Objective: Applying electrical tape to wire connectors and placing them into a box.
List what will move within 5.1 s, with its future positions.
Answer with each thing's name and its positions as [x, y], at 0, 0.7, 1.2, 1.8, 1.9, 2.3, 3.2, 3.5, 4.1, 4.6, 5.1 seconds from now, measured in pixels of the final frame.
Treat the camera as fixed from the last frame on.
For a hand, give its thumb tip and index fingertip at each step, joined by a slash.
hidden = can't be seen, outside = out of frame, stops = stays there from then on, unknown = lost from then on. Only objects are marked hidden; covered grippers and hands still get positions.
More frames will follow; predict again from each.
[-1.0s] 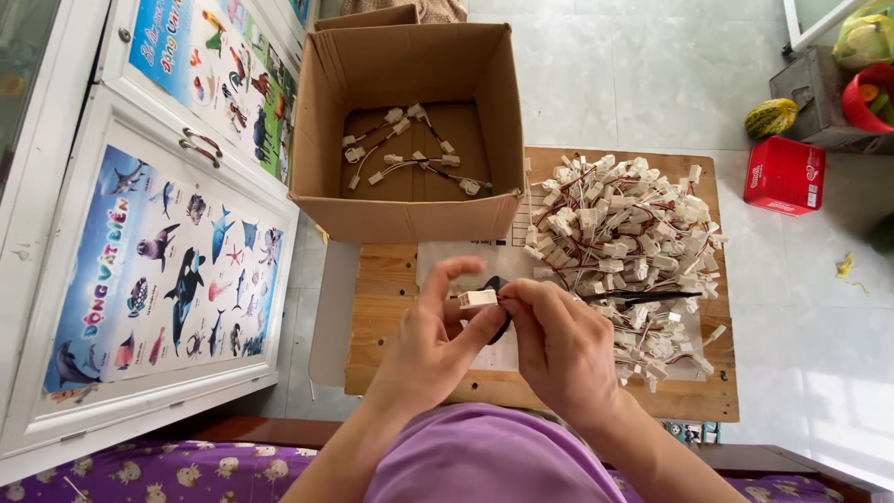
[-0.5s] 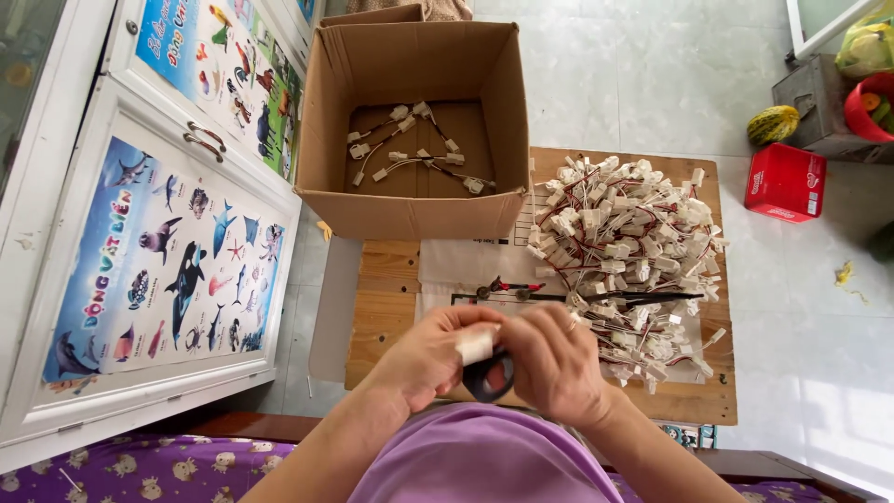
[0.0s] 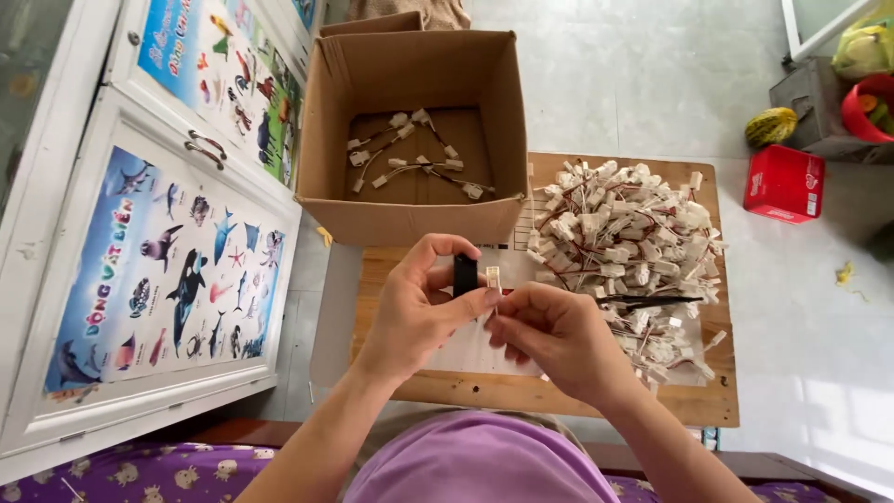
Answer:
black electrical tape roll: [465, 281] [334, 123] [356, 207] [436, 300] [443, 301] [406, 262] [517, 341] [526, 323] [522, 322] [519, 314] [510, 293]
wire harness with white connectors: [494, 300] [415, 146] [403, 140] stops
wire harness with white connectors: hidden hidden [585, 209] [579, 252] [569, 252] [499, 292] [535, 295] [534, 298] [529, 293] stops
left hand: [493, 294]/[477, 258] [353, 100]/[329, 102] [376, 196]/[349, 183] [458, 299]/[431, 277] [472, 304]/[446, 280] [433, 264]/[413, 246] [518, 345]/[460, 278] [529, 325]/[464, 263] [519, 289]/[459, 249] [500, 320]/[489, 306] [502, 306]/[511, 278]
right hand: [502, 319]/[495, 316] [594, 216]/[590, 184] [574, 229]/[575, 207] [580, 218]/[548, 209] [573, 224]/[542, 209] [491, 292]/[485, 288] [535, 305]/[532, 294] [539, 306]/[537, 297] [531, 306]/[530, 297] [534, 297]/[536, 291] [535, 325]/[528, 313]

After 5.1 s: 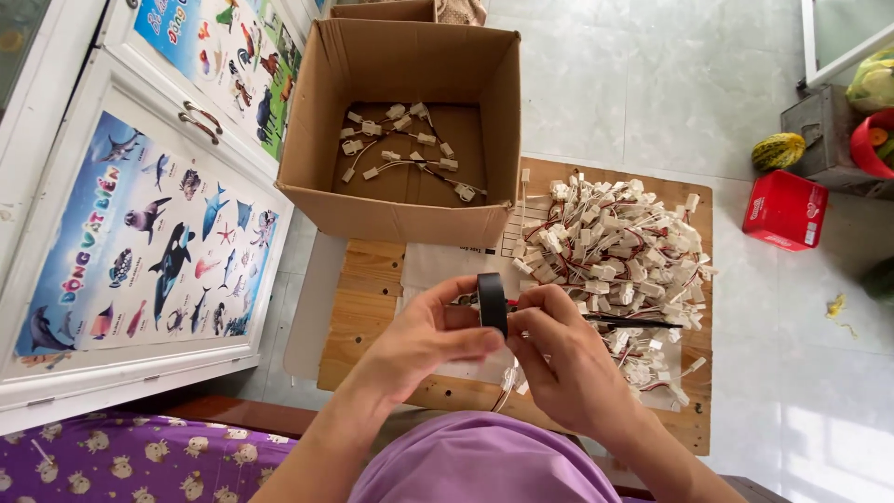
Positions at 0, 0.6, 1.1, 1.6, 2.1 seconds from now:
black electrical tape roll: [492, 306] [515, 269] [489, 288] [491, 298] [487, 303]
wire harness with white connectors: [508, 302] [519, 306] [491, 315] [489, 330] [496, 326]
left hand: [479, 320]/[497, 289] [519, 364]/[497, 300] [409, 281]/[480, 311] [474, 330]/[462, 283] [491, 346]/[455, 282]
right hand: [513, 341]/[509, 328] [524, 315]/[525, 307] [507, 331]/[499, 317] [502, 343]/[501, 334] [505, 336]/[509, 339]

